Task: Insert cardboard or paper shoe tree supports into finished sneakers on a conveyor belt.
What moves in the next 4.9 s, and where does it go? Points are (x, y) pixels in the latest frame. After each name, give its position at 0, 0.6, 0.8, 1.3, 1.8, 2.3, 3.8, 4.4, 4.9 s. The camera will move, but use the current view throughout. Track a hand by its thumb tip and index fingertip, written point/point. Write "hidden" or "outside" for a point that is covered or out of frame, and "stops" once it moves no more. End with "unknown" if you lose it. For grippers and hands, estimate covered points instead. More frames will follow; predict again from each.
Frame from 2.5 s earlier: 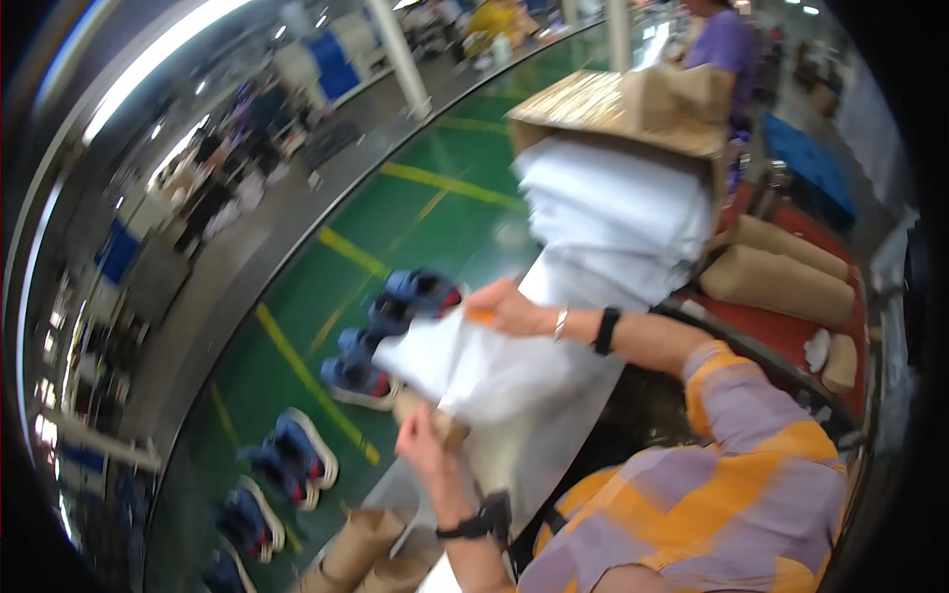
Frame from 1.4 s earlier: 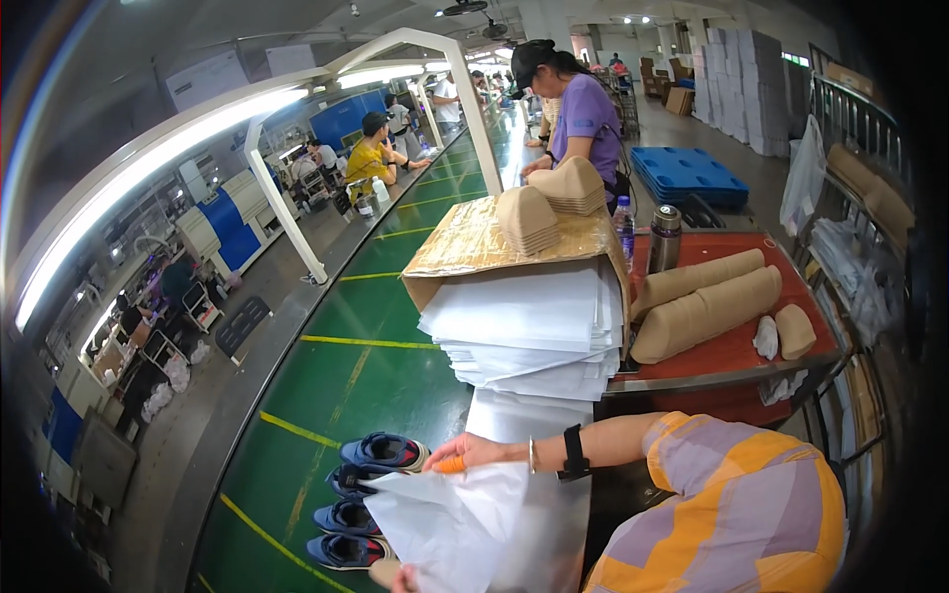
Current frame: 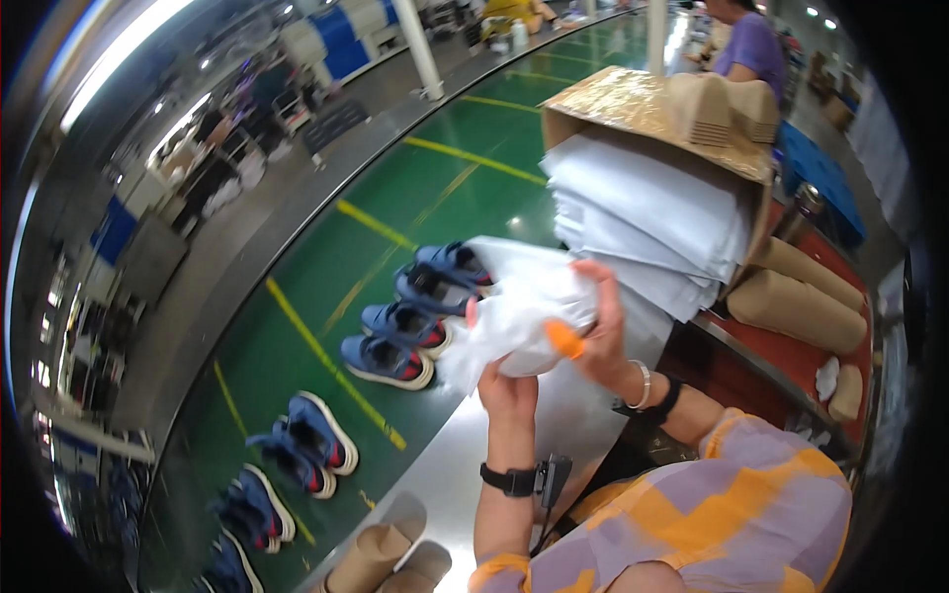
white tissue paper sheet: (519, 311) (482, 325) (497, 301) (469, 309) (460, 297) (413, 294) stops
brown cardboard shoe insert: hidden hidden hidden hidden hidden hidden outside (473, 442) (519, 400)
blue sneaker: (433, 289) (433, 289) (433, 289) (429, 288) (436, 291) (451, 290) (412, 297) stops
blue sneaker: (387, 360) (387, 360) (387, 360) (387, 360) (387, 360) (383, 362) (367, 358) stops
left hand: (496, 347)/(494, 317) (486, 327)/(467, 314) (433, 309)/(418, 298) (422, 286)/(415, 281) (429, 281)/(422, 274) (449, 341)/(436, 327) outside (489, 448)/(462, 450) (529, 405)/(512, 398)
right hand: (535, 329)/(562, 269) (490, 336)/(483, 282) (497, 309)/(490, 271) (457, 307)/(453, 278) (480, 324)/(466, 302) (493, 294)/(484, 287) outside (523, 284)/(519, 267) (606, 188)/(596, 181)

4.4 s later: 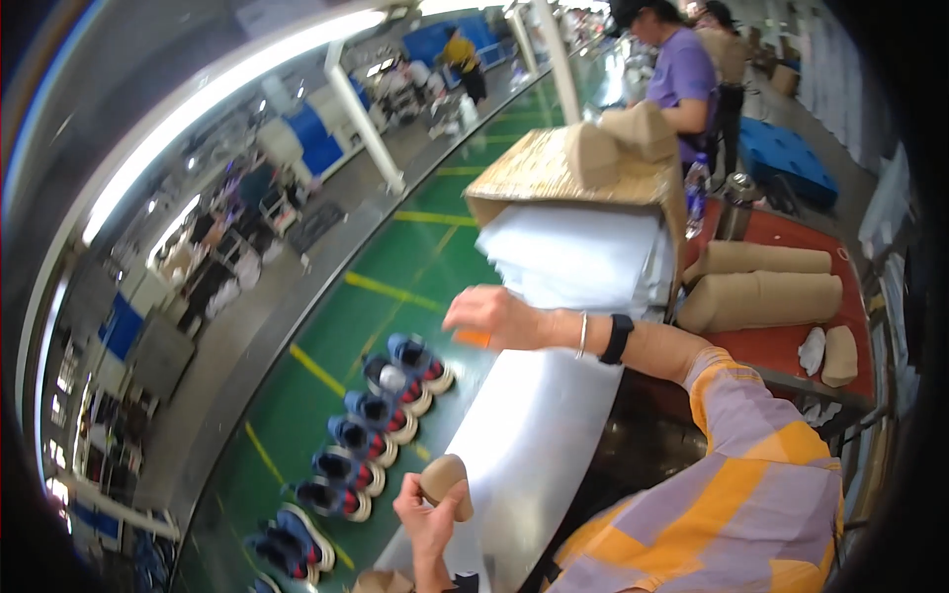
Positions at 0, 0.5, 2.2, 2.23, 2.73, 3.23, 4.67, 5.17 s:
white tissue paper sheet: (571, 249) (567, 256) (485, 404) (489, 403) (463, 355) (459, 344) hidden hidden
brown cardboard shoe insert: (446, 483) (496, 447) (495, 395) (499, 393) hidden hidden hidden hidden
blue sneaker: (421, 362) (421, 362) (421, 362) (421, 362) (421, 362) (454, 346) (452, 301) (452, 301)
left hand: (461, 487)/(438, 491) (505, 449)/(490, 446) (457, 377)/(452, 362) (461, 378)/(453, 362) (414, 365)/(400, 350) (430, 339)/(414, 330) (363, 559)/(347, 536) (390, 591)/(362, 570)
right hand: (462, 348)/(455, 335) (546, 243)/(538, 239) (441, 387)/(455, 369) (441, 379)/(453, 359) (464, 358)/(443, 328) (446, 337)/(439, 314) (378, 539)/(378, 530) (369, 586)/(375, 583)

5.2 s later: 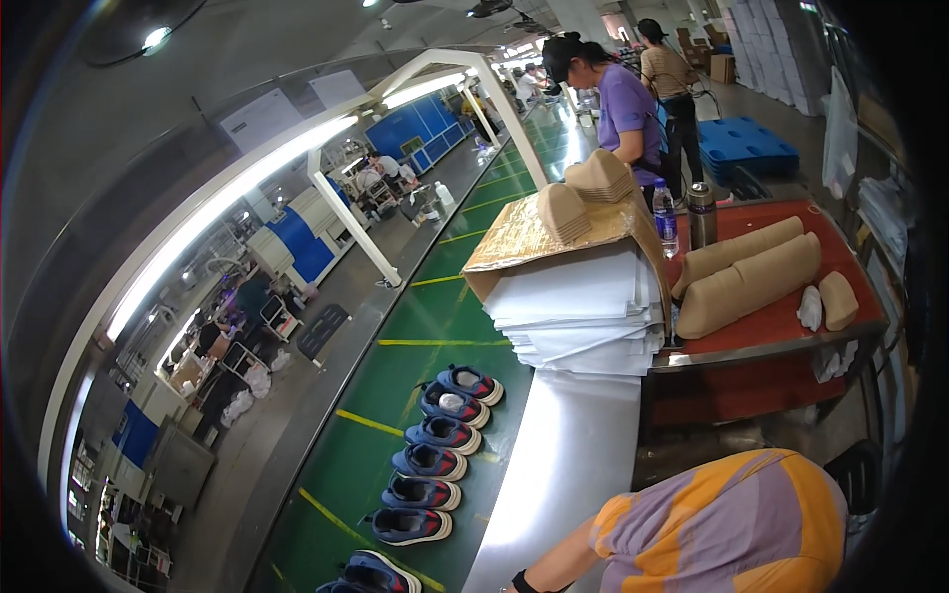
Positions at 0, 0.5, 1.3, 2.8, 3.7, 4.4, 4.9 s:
white tissue paper sheet: (566, 289) (566, 289) (541, 299) (512, 437) (425, 422) (416, 442) (408, 457)
blue sneaker: (430, 463) (430, 463) (430, 463) (430, 463) (443, 436) (441, 437) (424, 464)
blue sneaker: (411, 525) (411, 525) (411, 525) (411, 525) (411, 525) (411, 525) (380, 516)
left hand: outside outside/(441, 581) (528, 474)/(519, 470) (523, 433)/(496, 424) (424, 428)/(417, 429) (426, 431)/(420, 429) (456, 504)/(437, 487)
right hand: outside (443, 575)/(447, 572) (518, 305)/(521, 308) (475, 433)/(473, 414) (443, 429)/(433, 407) (445, 427)/(431, 412) (459, 474)/(458, 468)

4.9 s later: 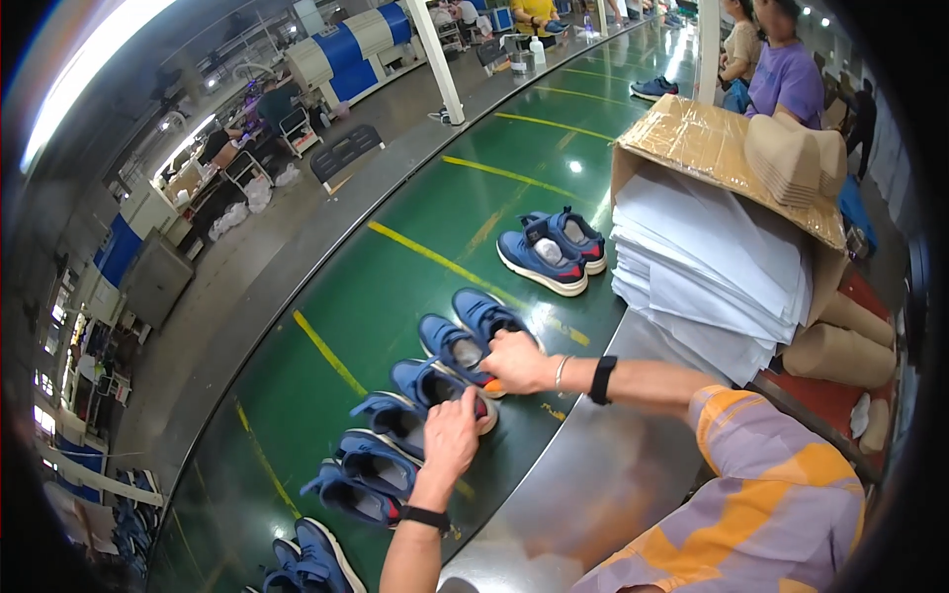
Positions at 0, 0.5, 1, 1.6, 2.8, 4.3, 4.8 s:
white tissue paper sheet: (712, 245) (712, 245) (712, 245) (712, 245) (608, 464) (556, 296) (507, 295)
brown cardboard shoe insert: hidden outside outside (563, 551) hidden hidden hidden
blue sneaker: (489, 319) (485, 315) (485, 315) (485, 315) (485, 315) (485, 315) (509, 310)
blue sneaker: (457, 350) (447, 329) stops
left hand: (488, 419)/(472, 391) (397, 527)/(377, 495) outside (566, 531)/(533, 525) (569, 442)/(551, 425) (513, 330)/(495, 307) (490, 297)/(485, 291)
right hand: (499, 378)/(499, 370) (461, 467)/(446, 452) outside (603, 339)/(603, 328) (546, 462)/(521, 434) (587, 314)/(568, 283) (516, 303)/(502, 268)

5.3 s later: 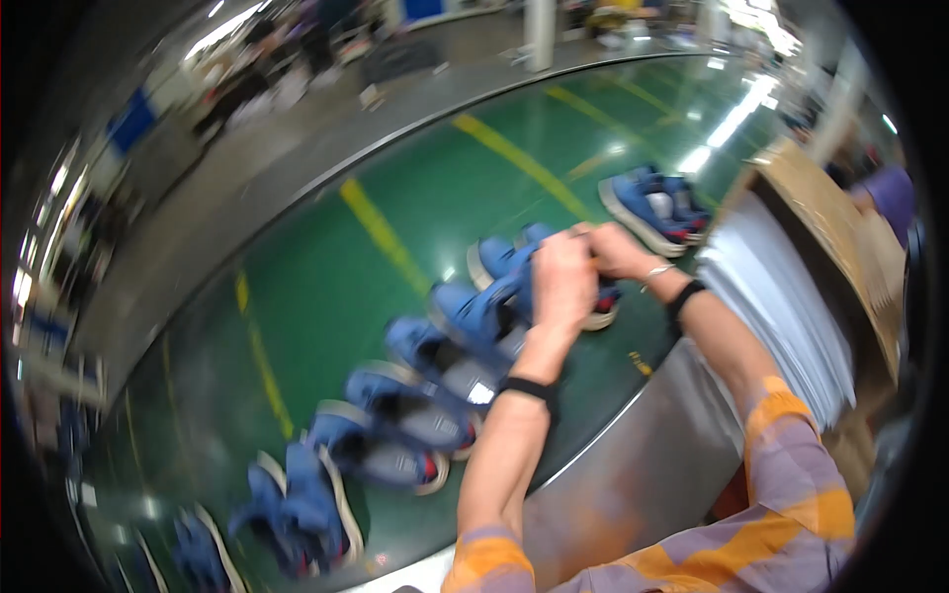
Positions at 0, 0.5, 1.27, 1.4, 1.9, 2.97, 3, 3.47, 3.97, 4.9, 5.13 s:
white tissue paper sheet: (778, 296) (778, 296) (778, 296) (778, 296) (784, 270) (579, 487) (578, 488) (578, 462) (564, 458) (559, 513) (561, 527)
white tissue paper sheet: hidden hidden hidden hidden hidden (593, 539) (591, 544) (468, 587) stops
brown cardboard shoe insert: outside outside (446, 584) (512, 590) (641, 423) (539, 507) (536, 511) (529, 526) (544, 534) (445, 562) outside
blue sneaker: (578, 282) (613, 224) stops
left hand: (585, 261)/(584, 250) (564, 377)/(550, 358) outside/(388, 570) outside/(479, 550) (640, 431)/(627, 427) (550, 507)/(525, 493) (550, 510)/(525, 496) (547, 529)/(526, 521) (551, 534)/(531, 520) (474, 561)/(442, 544) outside
right hand: (580, 259)/(578, 240) (566, 341)/(553, 314) (461, 565)/(466, 562) (527, 570)/(524, 566) (780, 255)/(784, 243) (598, 487)/(596, 462) (595, 494)/(591, 468) (601, 454)/(610, 421) (596, 463)/(592, 445) (598, 473)/(583, 455) (610, 479)/(593, 458)

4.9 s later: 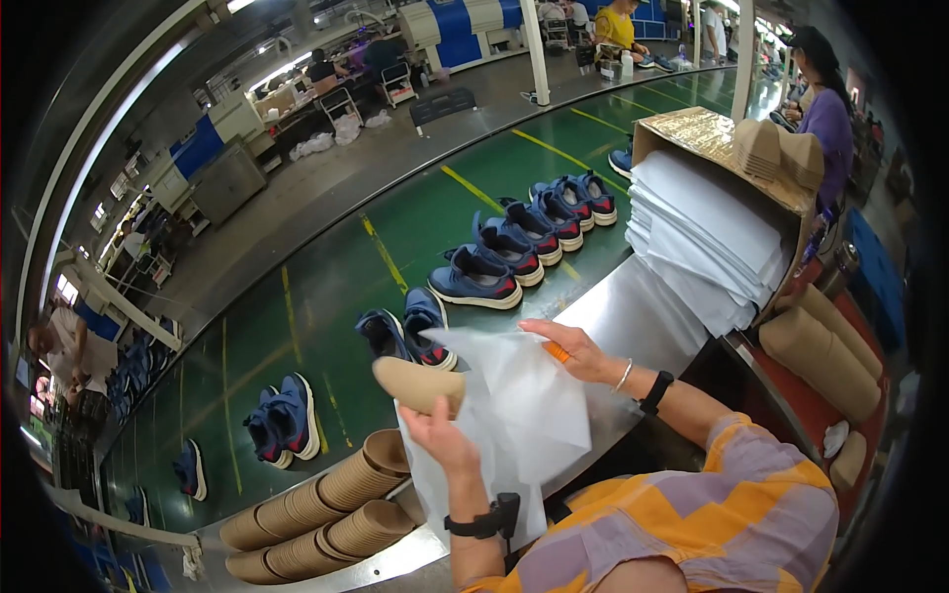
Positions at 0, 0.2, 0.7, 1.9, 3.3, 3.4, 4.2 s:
white tissue paper sheet: (522, 393) (521, 398) (498, 407) (548, 407) (546, 297) (543, 292) (564, 315)
white tissue paper sheet: (460, 482) (460, 482) (460, 482) (460, 482) (559, 435) (559, 427) (491, 389)
brown cardboard shoe insert: (418, 385) (420, 378) (464, 380) (518, 383) hidden hidden hidden
left hand: (441, 395)/(420, 380) (445, 393)/(394, 377) (484, 394)/(480, 381) (530, 400)/(521, 391) (617, 447)/(631, 430) (622, 432)/(634, 415) (560, 310)/(558, 299)
right hand: (543, 344)/(526, 323) (546, 338)/(528, 315) (520, 356)/(502, 319) (554, 366)/(545, 359) (572, 261)/(589, 247) (567, 259)/(587, 245) (559, 293)/(557, 286)

